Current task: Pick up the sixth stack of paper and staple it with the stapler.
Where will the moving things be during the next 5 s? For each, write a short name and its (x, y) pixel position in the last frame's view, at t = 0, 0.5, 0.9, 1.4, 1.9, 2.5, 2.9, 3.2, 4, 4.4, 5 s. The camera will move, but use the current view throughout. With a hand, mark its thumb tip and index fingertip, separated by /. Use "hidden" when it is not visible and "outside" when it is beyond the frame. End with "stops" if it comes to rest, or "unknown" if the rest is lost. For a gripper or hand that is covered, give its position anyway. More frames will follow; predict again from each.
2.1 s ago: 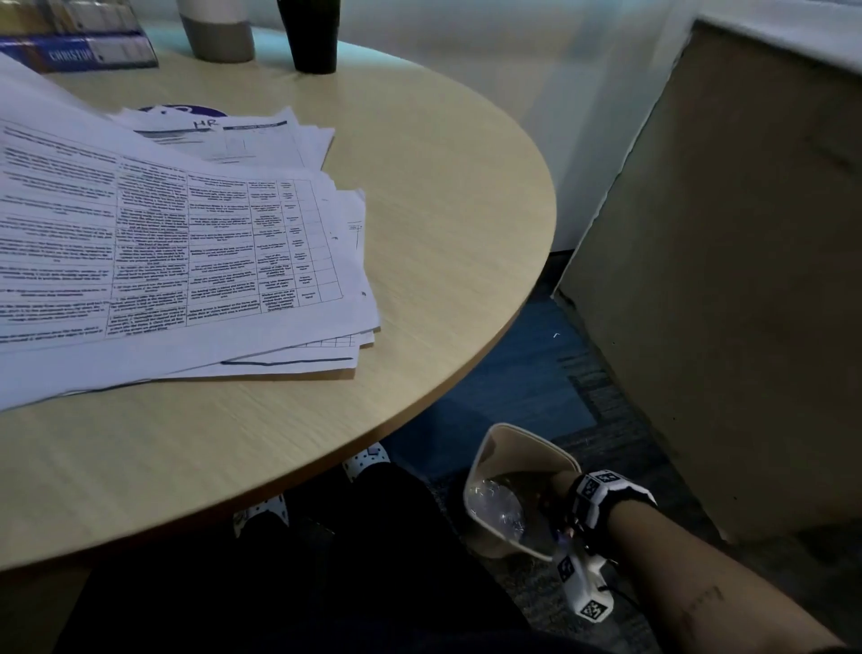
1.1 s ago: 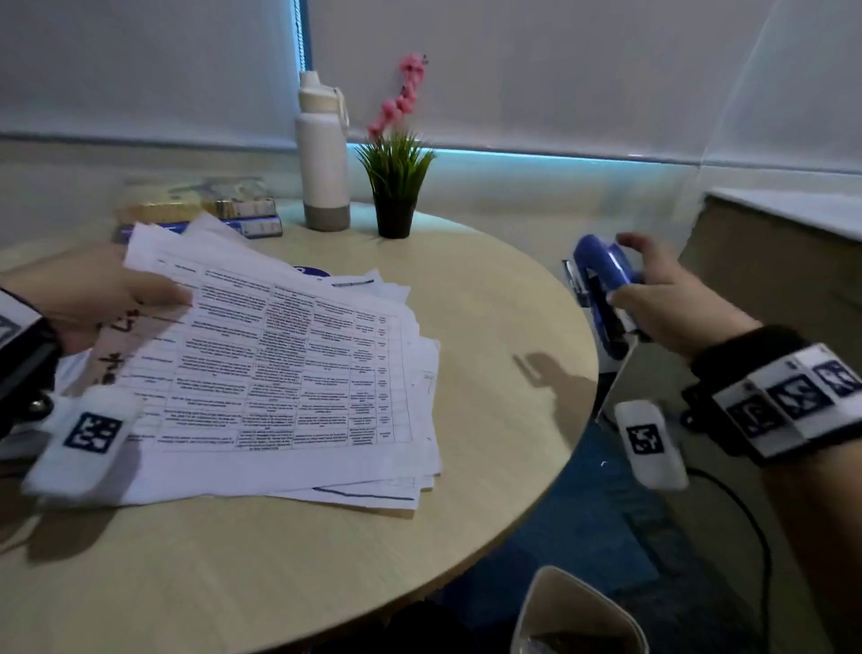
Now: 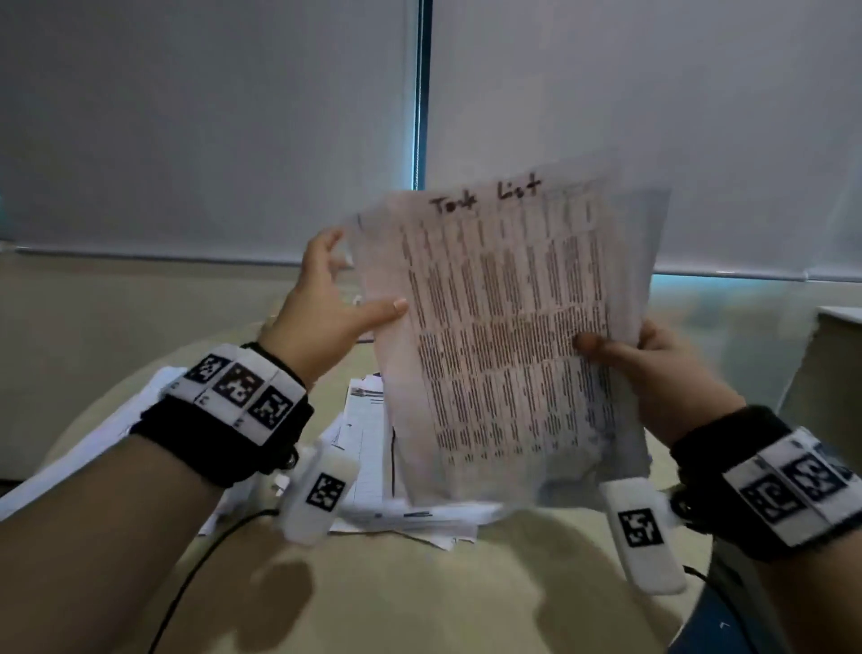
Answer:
"Task List" paper stack: (509, 337) (534, 392) (543, 395) (539, 394) (532, 406) (545, 401) (546, 409) (550, 409) (540, 412) (521, 411) (410, 464)
left hand: (412, 309)/(358, 242) (471, 307)/(464, 283) (483, 266)/(477, 212) (480, 246)/(465, 216) (475, 297)/(463, 278) (476, 321)/(474, 291) (475, 273)/(475, 223) (490, 254)/(475, 232) (483, 262)/(488, 258) (445, 312)/(456, 308) (368, 373)/(372, 373)
right hand: (587, 359)/(566, 337) (628, 352)/(604, 321) (689, 262)/(700, 241) (660, 244)/(701, 228) (664, 253)/(699, 239) (628, 358)/(608, 331) (630, 383)/(594, 350) (633, 379)/(595, 345) (534, 271)/(509, 241) (573, 221)/(556, 201) (588, 425)/(619, 441)

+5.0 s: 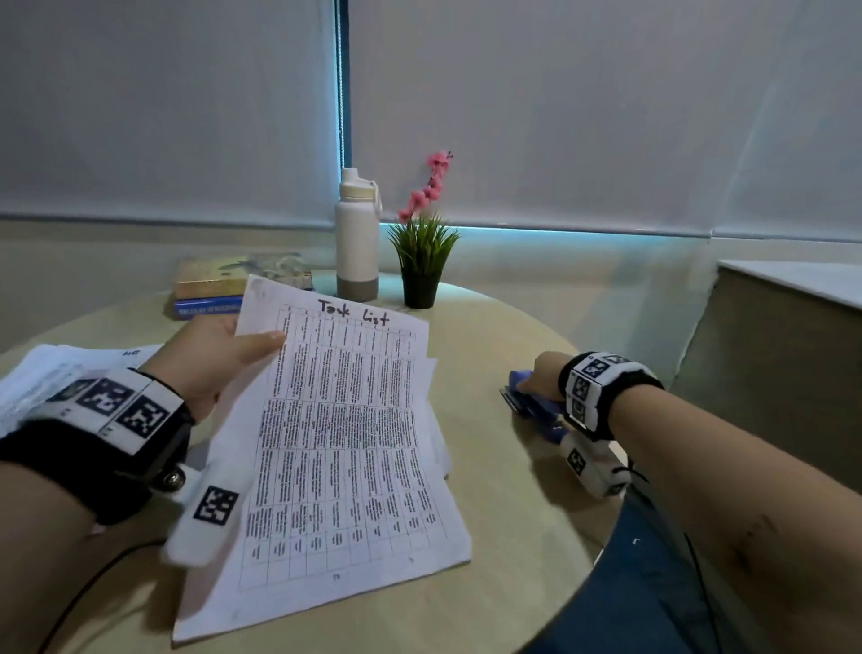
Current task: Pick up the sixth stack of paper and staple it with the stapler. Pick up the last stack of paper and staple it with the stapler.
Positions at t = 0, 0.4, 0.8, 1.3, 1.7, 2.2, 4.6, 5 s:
"Task List" paper stack: (337, 432) (397, 432) (430, 458) (439, 477) (426, 462) (303, 429) (37, 407) (37, 407)
blue stapler: (536, 402) (502, 235) (433, 214) (418, 209) (444, 207) (546, 363) (543, 417) (543, 417)
left hand: (283, 338)/(289, 338) (356, 324)/(365, 333) (409, 316)/(397, 333) (413, 319)/(402, 333) (390, 331)/(396, 343) (228, 339)/(240, 342) unknown
right hand: (518, 379)/(546, 391) (492, 187)/(492, 195) (413, 121)/(421, 159) (393, 112)/(415, 164) (430, 111)/(437, 144) (524, 356)/(545, 359) unknown

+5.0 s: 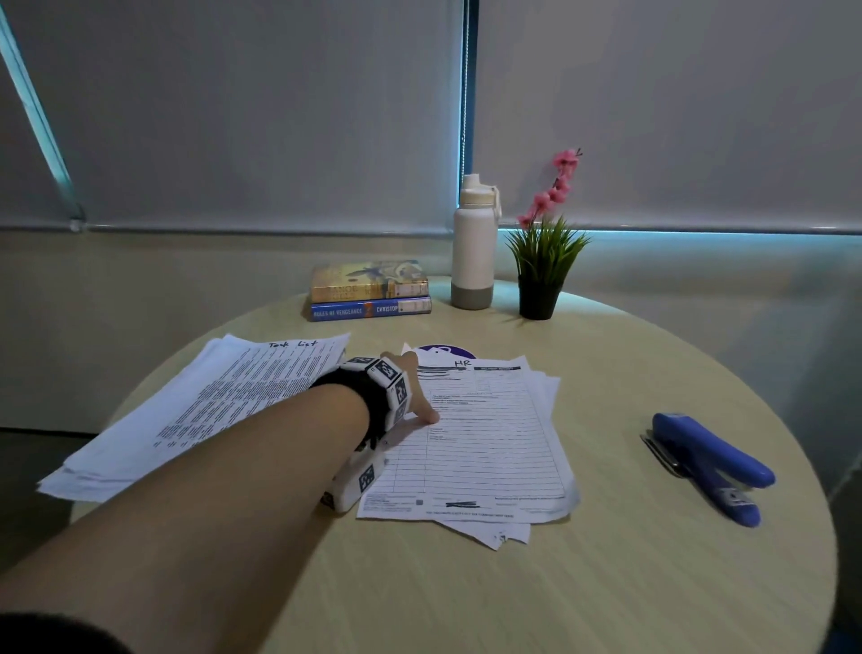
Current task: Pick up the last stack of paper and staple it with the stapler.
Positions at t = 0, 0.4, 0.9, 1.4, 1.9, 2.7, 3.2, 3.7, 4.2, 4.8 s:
"HR" paper stack: (467, 447) (514, 425) (579, 395) (584, 416) (530, 424) (507, 439) (539, 449) (526, 452) (525, 467) (537, 495)
blue stapler: (708, 465) (708, 465) (708, 465) (708, 465) (708, 465) (715, 291) (544, 309) (531, 305) (511, 313) (579, 333)

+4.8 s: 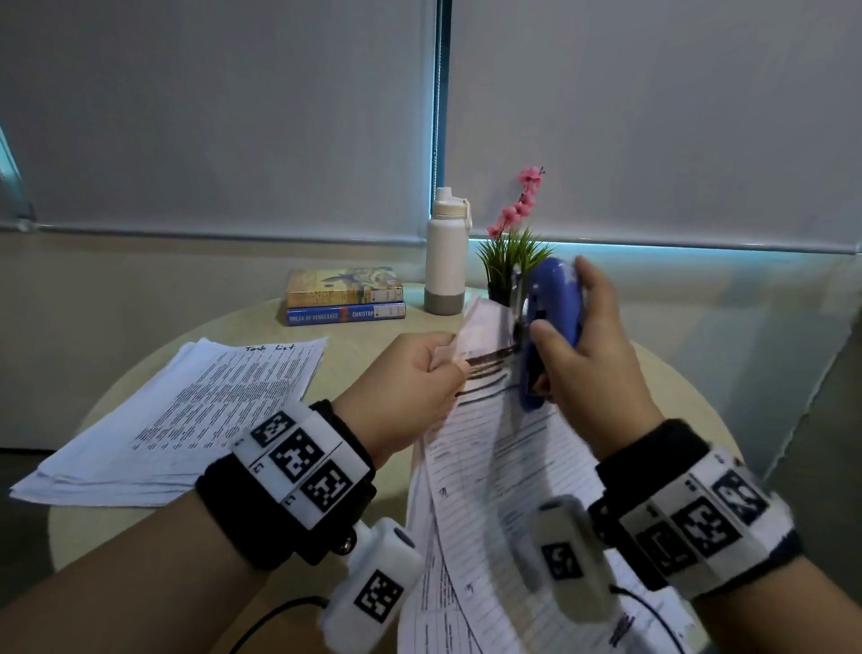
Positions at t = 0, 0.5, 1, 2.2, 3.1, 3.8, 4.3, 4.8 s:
"HR" paper stack: (512, 472) (497, 437) (516, 449) (546, 427) (529, 433) (540, 442) (540, 421) (561, 406)
blue stapler: (547, 326) (653, 371) (641, 356) (568, 305) (545, 311) (539, 310) (544, 297) (535, 308)
left hand: (469, 358)/(482, 369) (405, 332)/(433, 333) (461, 309)/(459, 276) (531, 328)/(517, 320) (507, 320)/(491, 329) (505, 344)/(498, 359) (502, 339)/(514, 338) (488, 349)/(487, 341)
right hand: (525, 322)/(562, 261) (630, 363)/(617, 357) (603, 372)/(590, 328) (554, 328)/(555, 260) (534, 326)/(538, 266) (518, 337)/(516, 274) (521, 322)/(516, 270) (503, 320)/(508, 267)

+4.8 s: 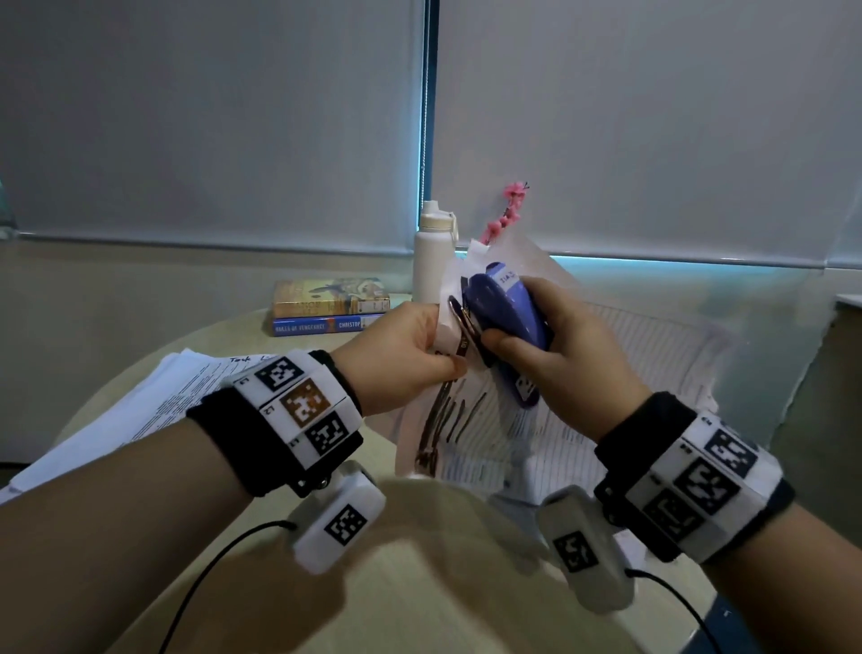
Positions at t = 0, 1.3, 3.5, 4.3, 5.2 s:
"HR" paper stack: (539, 418) hidden (419, 388) (461, 388) (497, 359)
blue stapler: (502, 326) hidden (688, 417) (640, 439) (640, 439)

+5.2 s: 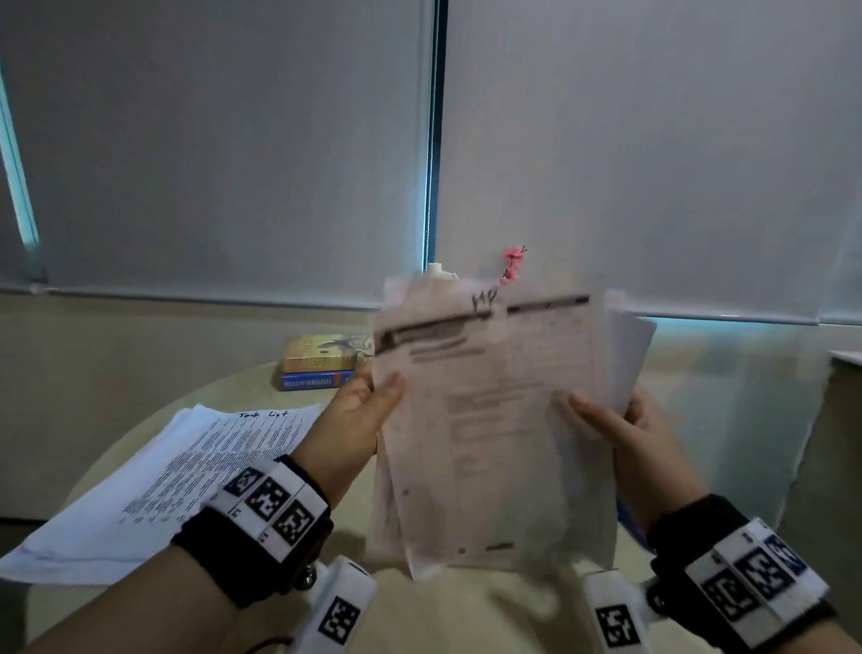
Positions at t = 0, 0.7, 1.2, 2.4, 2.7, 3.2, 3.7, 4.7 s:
"HR" paper stack: (496, 425) (499, 437) (499, 445) (501, 446) (438, 462) (410, 485) (465, 517) (493, 596)
blue stapler: (628, 519) (628, 519) (628, 519) (628, 519) (628, 519) (626, 509) (571, 364) (487, 376)
left hand: (401, 373)/(419, 367) (425, 321)/(423, 297) (414, 313)/(431, 291) (436, 330)/(455, 335) (377, 339)/(389, 348) (362, 386)/(379, 380) (426, 403)/(444, 403) (469, 413)/(477, 418)
right hand: (573, 396)/(566, 370) (588, 351)/(610, 311) (584, 359)/(616, 308) (488, 306)/(469, 308) (622, 328)/(620, 319) (607, 488)/(635, 501) (572, 295)/(566, 300) (485, 282)/(489, 296)

